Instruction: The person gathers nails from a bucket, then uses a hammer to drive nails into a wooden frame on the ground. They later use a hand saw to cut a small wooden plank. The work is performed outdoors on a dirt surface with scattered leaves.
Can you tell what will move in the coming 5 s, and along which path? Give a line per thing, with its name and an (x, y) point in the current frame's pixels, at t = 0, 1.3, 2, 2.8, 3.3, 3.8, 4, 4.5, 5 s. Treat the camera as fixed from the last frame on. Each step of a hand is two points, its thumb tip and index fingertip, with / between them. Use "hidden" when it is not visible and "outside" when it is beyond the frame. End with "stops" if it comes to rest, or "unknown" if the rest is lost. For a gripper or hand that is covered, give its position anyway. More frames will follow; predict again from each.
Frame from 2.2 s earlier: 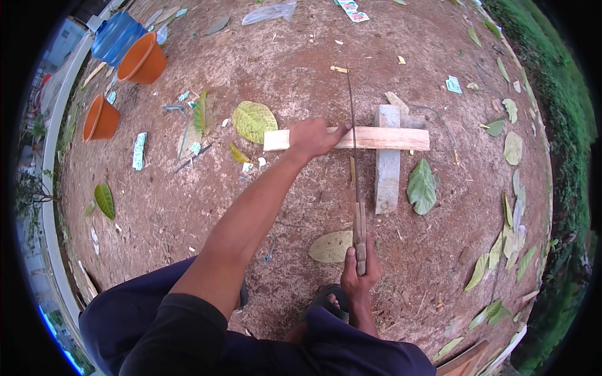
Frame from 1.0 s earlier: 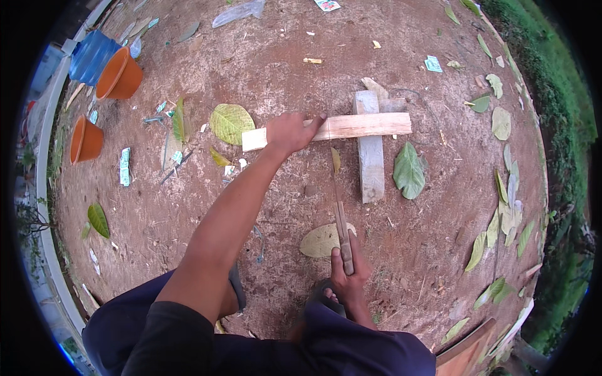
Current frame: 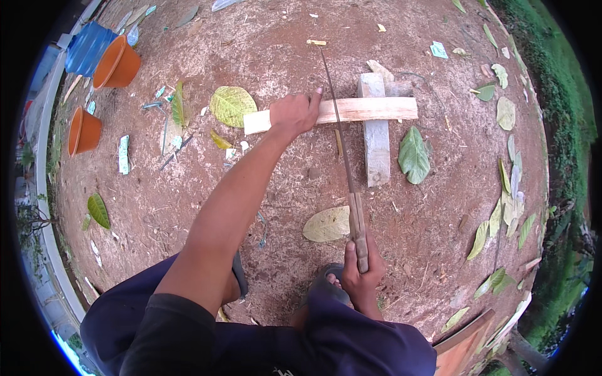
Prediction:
hand saw with wooden handle: (351, 179) (341, 147) (348, 153) (346, 155) (342, 143) (355, 203) (349, 150) (343, 161) (355, 199)
left hand: (321, 95)/(305, 116) (312, 101)/(303, 112) (308, 104)/(301, 114) (312, 104)/(302, 112) (309, 99)/(301, 109) stops
right hand: (348, 241)/(363, 220) (344, 222)/(357, 203) (352, 220)/(363, 203) (348, 219)/(358, 202) (347, 215)/(357, 201) (356, 259)/(368, 241) (347, 217)/(361, 198) (347, 213)/(359, 196) (355, 254)/(367, 236)

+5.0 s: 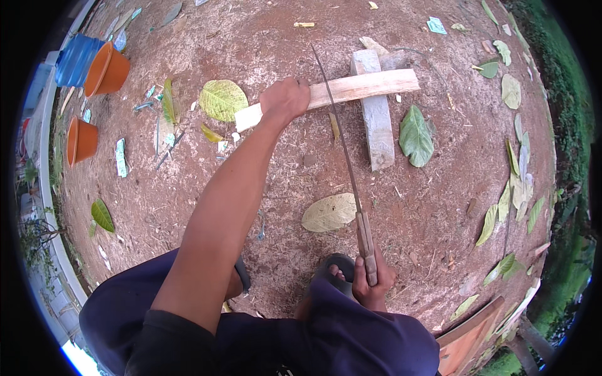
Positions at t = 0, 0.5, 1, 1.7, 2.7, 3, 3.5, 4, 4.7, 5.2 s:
hand saw with wooden handle: (354, 183) (353, 175) (343, 138) (355, 178) (350, 134) (381, 140) (380, 149) (379, 183) (386, 199) (375, 197)
small pale wooden plank: (326, 93) (328, 87) (329, 99) (332, 95) (335, 101) (362, 105) (367, 109) (368, 110) (370, 100) (341, 101)
left hand: (301, 79)/(291, 91) (303, 81)/(294, 92) (303, 85)/(294, 95) (305, 83)/(295, 95) (310, 87)/(298, 95) (344, 83)/(337, 102) (348, 89)/(339, 105) (348, 91)/(340, 106) (363, 95)/(338, 95) (327, 123)/(310, 98)
right hand: (356, 243)/(367, 223) (358, 241)/(372, 220) (346, 210)/(360, 188) (355, 241)/(367, 222) (351, 189)/(366, 168) (378, 198)/(394, 180) (374, 210)/(393, 192) (372, 248)/(389, 233) (379, 276)/(396, 257) (373, 272)/(388, 251)

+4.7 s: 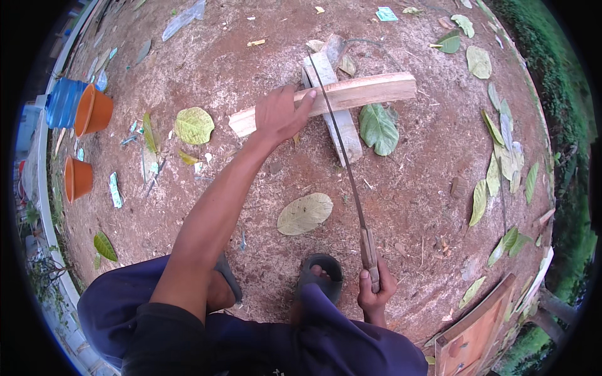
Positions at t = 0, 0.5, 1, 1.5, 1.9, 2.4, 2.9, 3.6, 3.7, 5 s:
hand saw with wooden handle: (356, 193) (339, 192) (344, 195) (326, 171) (333, 178) (316, 141) (329, 183) (334, 192) (337, 204) (328, 147)
small pale wooden plank: (324, 99) (298, 106) (301, 111) (301, 110) (302, 112) (303, 110) (301, 117) (304, 113) (305, 117) (306, 100)
left hand: (313, 96)/(294, 101) (288, 129)/(269, 109) (299, 126)/(276, 113) (286, 100)/(277, 113) (287, 99)/(278, 110) (292, 101)/(280, 111) (287, 100)/(278, 111) (286, 94)/(277, 118) (286, 94)/(278, 119) (289, 87)/(279, 111)
right hand: (361, 272)/(376, 250) (350, 268)/(362, 244) (360, 274)/(373, 251) (338, 240)/(349, 216) (344, 246)/(353, 224) (326, 196)/(336, 173) (342, 247)/(350, 228) (342, 247)/(352, 225) (346, 261)/(357, 239) (336, 214)/(348, 192)

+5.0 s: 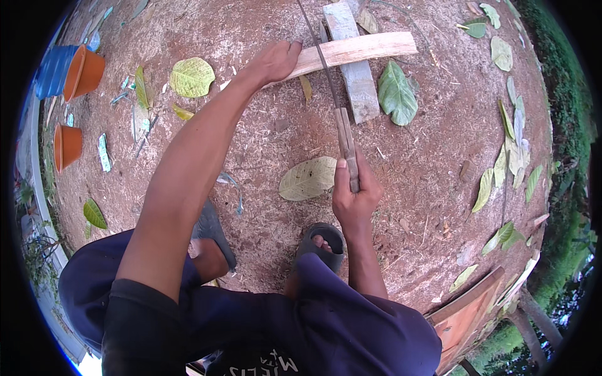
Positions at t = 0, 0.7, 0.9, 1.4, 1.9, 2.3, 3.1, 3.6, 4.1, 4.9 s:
hand saw with wooden handle: (340, 109) (341, 112) (349, 164) (342, 116) (340, 133) (345, 155) (348, 159) (352, 138) (369, 161) (352, 155)
left hand: (299, 41)/(285, 66) (301, 38)/(285, 64) (290, 41)/(279, 66) (300, 40)/(285, 64) (293, 42)/(282, 64) (295, 44)/(280, 67) (298, 42)/(281, 66) (300, 35)/(285, 62) (304, 78)/(285, 62) (308, 83)/(287, 64)
right hand: (344, 182)/(357, 160) (343, 176)/(357, 153) (359, 245)/(373, 222) (351, 185)/(362, 164) (349, 210)/(361, 188) (352, 223)/(365, 199) (354, 223)/(366, 201) (356, 205)/(365, 186) (380, 245)/(393, 223) (362, 231)/(371, 211)

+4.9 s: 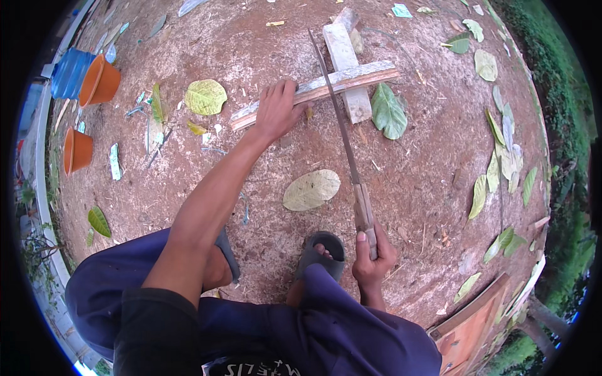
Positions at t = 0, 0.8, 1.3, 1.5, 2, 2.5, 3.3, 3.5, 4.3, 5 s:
hand saw with wooden handle: (352, 164) (338, 167) (335, 143) (340, 167) (334, 135) (341, 166) (341, 161) (334, 141) (341, 162) (335, 148)
small pale wooden plank: (315, 89) (306, 91) (307, 90) (306, 95) (303, 92) (300, 90) (306, 87) (306, 85) (308, 100) (315, 100)
left hand: (312, 104)/(294, 87) (317, 91)/(299, 98) (320, 90)/(303, 98) (319, 90)/(301, 100) (300, 84)/(296, 96) (296, 85)/(293, 94) (298, 86)/(294, 98) (297, 88)/(293, 99) (304, 95)/(300, 97) (302, 98)/(297, 108)
right hand: (362, 234)/(371, 216) (346, 237)/(359, 216) (340, 204)/(352, 183) (348, 230)/(358, 211) (344, 192)/(352, 174) (349, 224)/(360, 203) (351, 221)/(361, 202) (346, 204)/(356, 185) (346, 219)/(356, 201) (336, 199)/(349, 179)

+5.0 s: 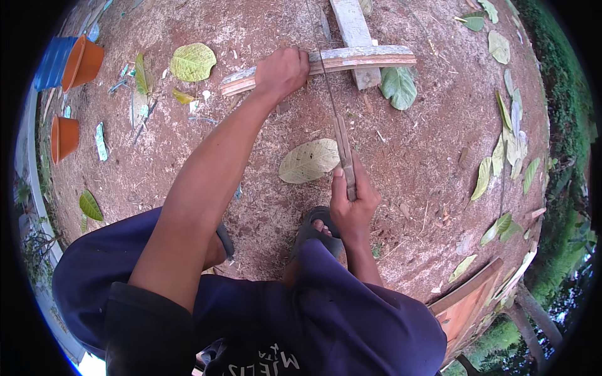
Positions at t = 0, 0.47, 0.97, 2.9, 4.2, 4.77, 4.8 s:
hand saw with wooden handle: (338, 118) (345, 143) (356, 160) (439, 135) (360, 122) (359, 129) (361, 130)
small pale wooden plank: (318, 62) (321, 61) (320, 67) (358, 60) (319, 34) (338, 32) (339, 32)
left hand: (301, 60)/(294, 71) (303, 54)/(295, 67) (295, 59)/(288, 59) unknown
right hand: (338, 174)/(353, 152) (344, 206)/(359, 185) (371, 251)/(383, 231) (423, 193)/(432, 176) (372, 196)/(382, 178) (370, 209)/(385, 188) (369, 208)/(385, 188)

